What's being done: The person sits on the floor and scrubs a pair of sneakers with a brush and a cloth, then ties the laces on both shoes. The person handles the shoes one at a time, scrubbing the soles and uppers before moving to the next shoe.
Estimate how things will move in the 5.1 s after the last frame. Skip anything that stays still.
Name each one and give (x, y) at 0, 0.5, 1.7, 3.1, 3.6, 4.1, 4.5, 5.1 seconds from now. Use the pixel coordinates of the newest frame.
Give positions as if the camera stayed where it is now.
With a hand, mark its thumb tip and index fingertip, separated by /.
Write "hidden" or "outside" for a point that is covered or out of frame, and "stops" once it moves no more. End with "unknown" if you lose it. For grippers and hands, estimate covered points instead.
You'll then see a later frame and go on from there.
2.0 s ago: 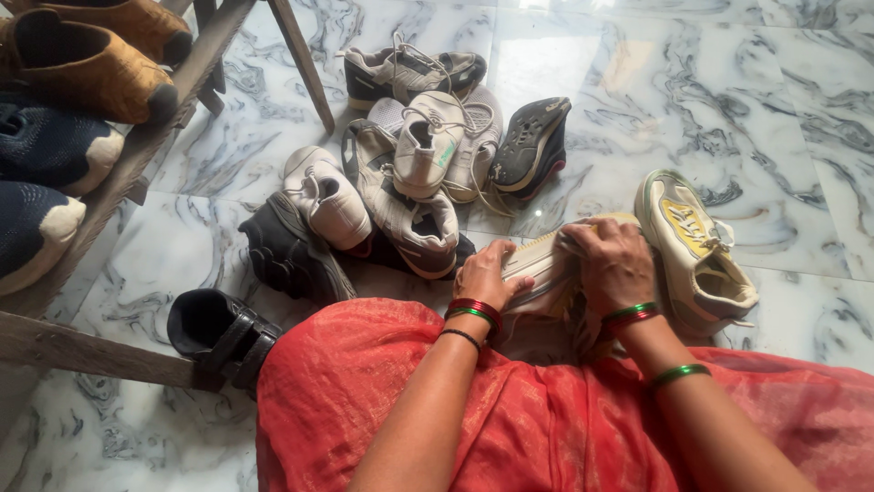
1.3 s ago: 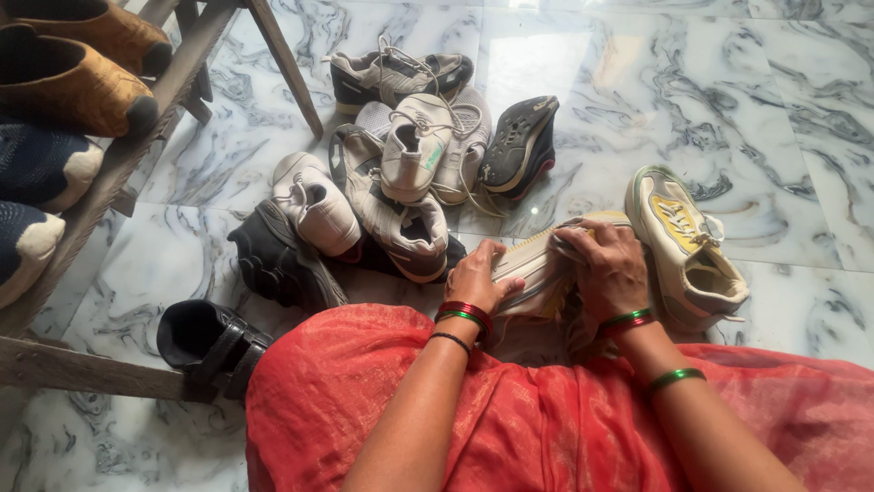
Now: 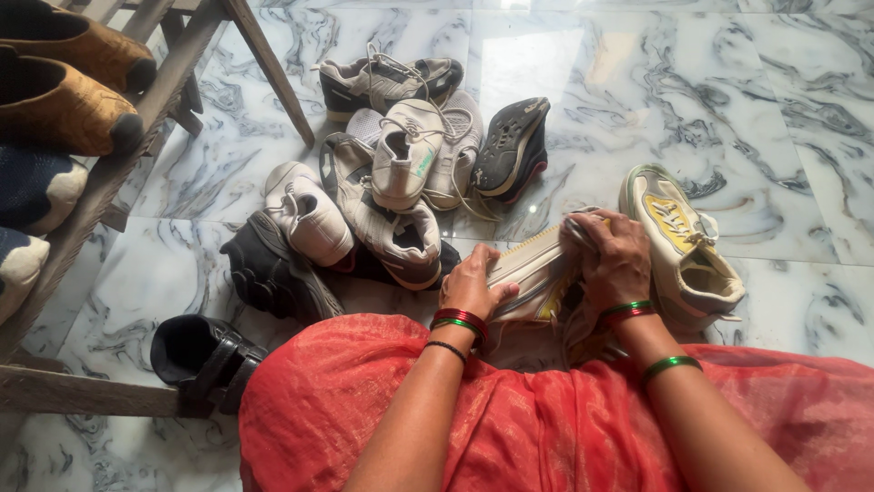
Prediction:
patterned cleaning cloth: (584, 282) (588, 280) (600, 279) (564, 273) (526, 283) (515, 283) (552, 276) (577, 281)
right hand: (582, 238)/(575, 215) (598, 239)/(591, 210) (620, 237)/(620, 206) (556, 252)/(546, 232) (520, 282)/(515, 255) (521, 275)/(502, 251) (543, 256)/(528, 238) (574, 237)/(556, 222)

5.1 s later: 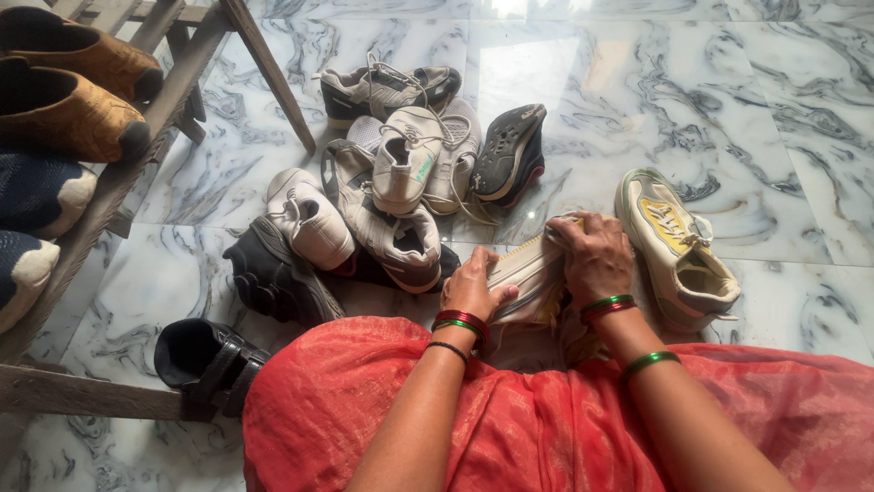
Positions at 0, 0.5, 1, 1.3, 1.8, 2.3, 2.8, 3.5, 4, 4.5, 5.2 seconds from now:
cream and yellow sneaker: (538, 276) (541, 274) (543, 274) (542, 273) (544, 272) (544, 269) (549, 265) (535, 256) (513, 262) (504, 266) (508, 267)
patterned cleaning cloth: (574, 282) (584, 280) (591, 284) (596, 284) (600, 286) (603, 285) (610, 279) (572, 207) (508, 224) (493, 234) (515, 224)
left hand: (514, 291)/(492, 258) (516, 290)/(492, 258) (516, 291)/(492, 259) (516, 292)/(492, 259) (517, 291)/(492, 259) (517, 290)/(498, 252) (532, 307)/(498, 255) (536, 297)/(497, 236) (522, 260)/(487, 211) (512, 257)/(485, 212) (510, 254)/(489, 213)
right hand: (570, 239)/(552, 224) (592, 234)/(582, 209) (609, 237)/(597, 206) (621, 239)/(610, 206) (619, 222)/(621, 207) (622, 212)/(629, 205) (624, 207)/(625, 199) (559, 187)/(554, 151) (505, 237)/(492, 194) (489, 257)/(477, 223) (503, 221)/(506, 188)

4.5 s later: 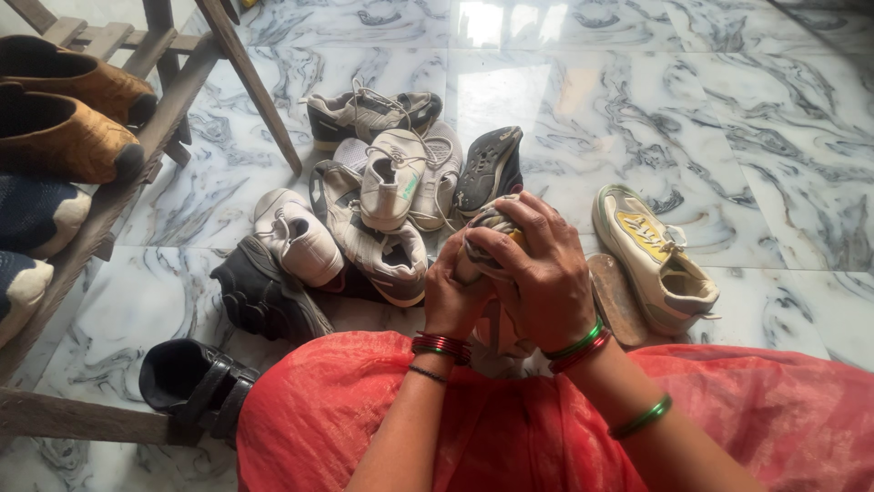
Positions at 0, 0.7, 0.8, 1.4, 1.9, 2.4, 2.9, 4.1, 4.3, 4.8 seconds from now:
cream and yellow sneaker: (497, 276) (500, 277) (500, 277) (500, 275) (499, 275) (496, 276) (494, 277) (479, 284) (483, 291) (488, 298)
patterned cleaning cloth: (489, 243) (510, 234) (510, 234) (527, 227) (533, 226) (530, 229) (530, 231) (520, 257) (529, 259) (489, 248)
left hand: (504, 268)/(478, 225) (502, 265)/(482, 226) (504, 265)/(482, 225) (503, 263)/(479, 224) (500, 264)/(477, 225) (501, 262)/(475, 225) (497, 260)/(470, 227) (418, 235)/(440, 240) (421, 238)/(442, 245) (446, 245)/(456, 237)
right hand: (485, 266)/(475, 233) (498, 232)/(502, 200) (500, 232)/(502, 200) (512, 212)/(518, 192) (519, 207)/(523, 192) (517, 206)/(519, 192) (518, 209)/(520, 193) (509, 235)/(503, 222) (517, 238)/(513, 227) (469, 251)/(472, 219)

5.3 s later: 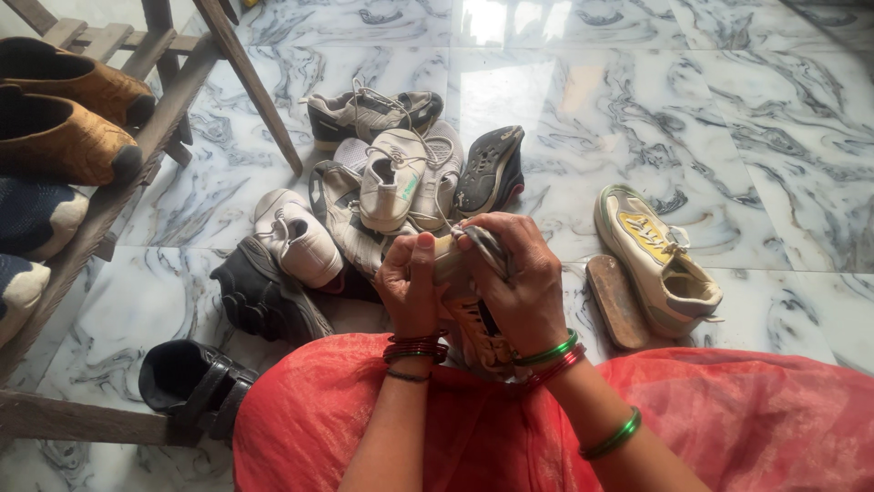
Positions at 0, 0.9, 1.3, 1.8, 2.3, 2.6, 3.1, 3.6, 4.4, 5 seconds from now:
patterned cleaning cloth: (488, 254) (493, 260) (496, 266) (499, 278) (501, 291) (494, 302) (509, 285) (496, 268) (515, 291) (527, 302)
left hand: (423, 238)/(433, 251) (397, 232)/(411, 250) (389, 234)/(406, 254) (386, 232)/(404, 251) (376, 232)/(401, 246) (430, 237)/(398, 222) (421, 234)/(408, 235) (444, 232)/(424, 231) stops
right hand: (467, 246)/(472, 225) (471, 248)/(472, 235) (476, 256)/(475, 245) (481, 265)/(480, 256) (484, 284)/(485, 276) (477, 296)/(478, 285) (492, 277)/(496, 264) (482, 267)/(486, 245) (504, 292)/(507, 275) (511, 297)/(515, 282)

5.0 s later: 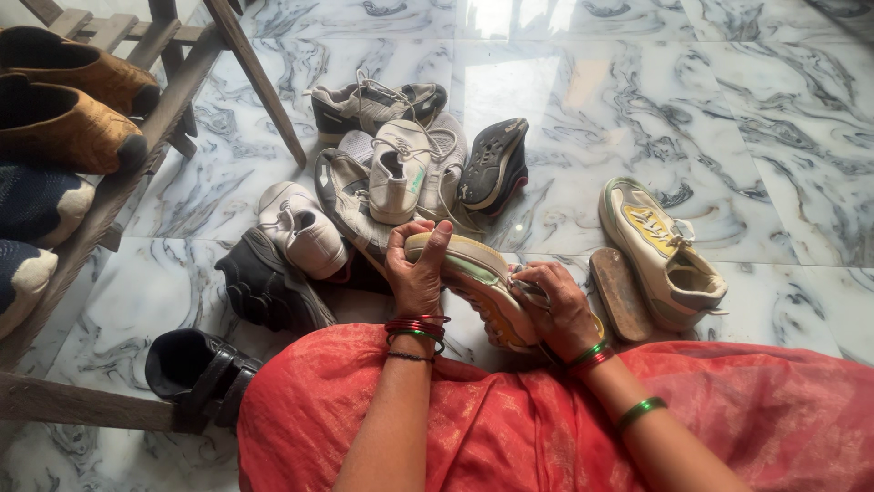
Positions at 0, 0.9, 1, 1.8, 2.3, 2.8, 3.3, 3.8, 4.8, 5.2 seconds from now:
patterned cleaning cloth: (531, 295) (542, 302) (543, 304) (550, 311) (542, 311) (551, 314) (566, 330) (572, 343) (570, 336) (580, 343)
left hand: (444, 227)/(424, 228) (446, 228)/(428, 229) (446, 228)/(428, 229) (447, 230)/(429, 232) (447, 231)/(429, 233) (445, 231)/(427, 234) (445, 232)/(427, 234) (444, 234)/(426, 238) (439, 232)/(424, 238) (459, 249)/(428, 236)
right hand: (516, 291)/(520, 276) (530, 297)/(530, 283) (531, 299)/(529, 284) (544, 307)/(544, 294) (539, 306)/(526, 282) (548, 307)/(536, 291) (556, 313)/(550, 295) (565, 320)/(565, 311) (563, 311)/(561, 296) (576, 322)/(580, 308)

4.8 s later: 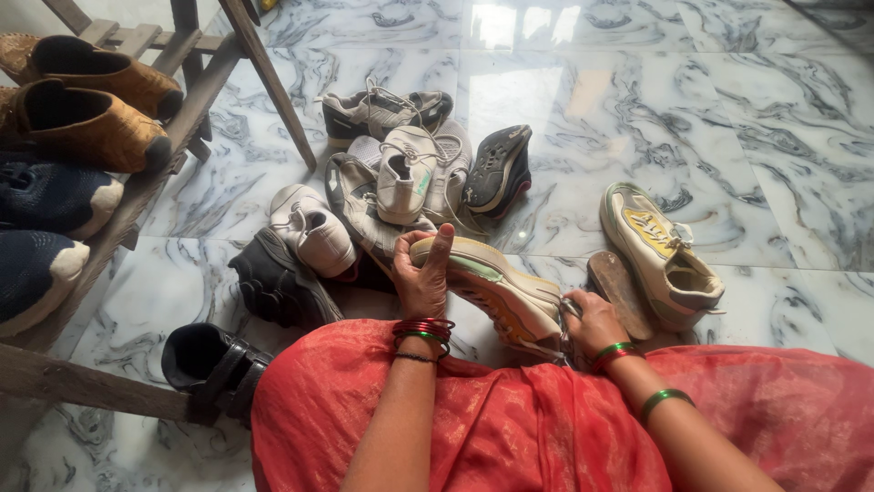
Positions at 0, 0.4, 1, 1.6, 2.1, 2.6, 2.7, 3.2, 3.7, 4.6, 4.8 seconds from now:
cream and yellow sneaker: (497, 291) (500, 289) (508, 267) (524, 262) (544, 265) (549, 268) (552, 270) (572, 284) (567, 281) (533, 284) (533, 283)
patterned cleaning cloth: (571, 328) (581, 336) (596, 343) (592, 349) (599, 346) stops
left hand: (445, 231)/(431, 237) (465, 246)/(435, 235) (446, 245)/(423, 265) (468, 274)/(453, 288) (508, 292)/(511, 306) (512, 294)/(513, 308) (513, 295)/(515, 308) (546, 341)/(524, 358) (543, 303)/(528, 257) (510, 275)/(522, 255) (494, 269)/(507, 240)
right hand: (566, 310)/(563, 296) (579, 321)/(582, 308) (599, 323)/(603, 310) (579, 301)/(588, 307) (572, 295)/(587, 289) (613, 278)/(592, 287) (624, 272)/(606, 280) (602, 264)/(583, 281) (576, 291)/(568, 300) (547, 280)/(536, 289) (563, 266)/(552, 267)

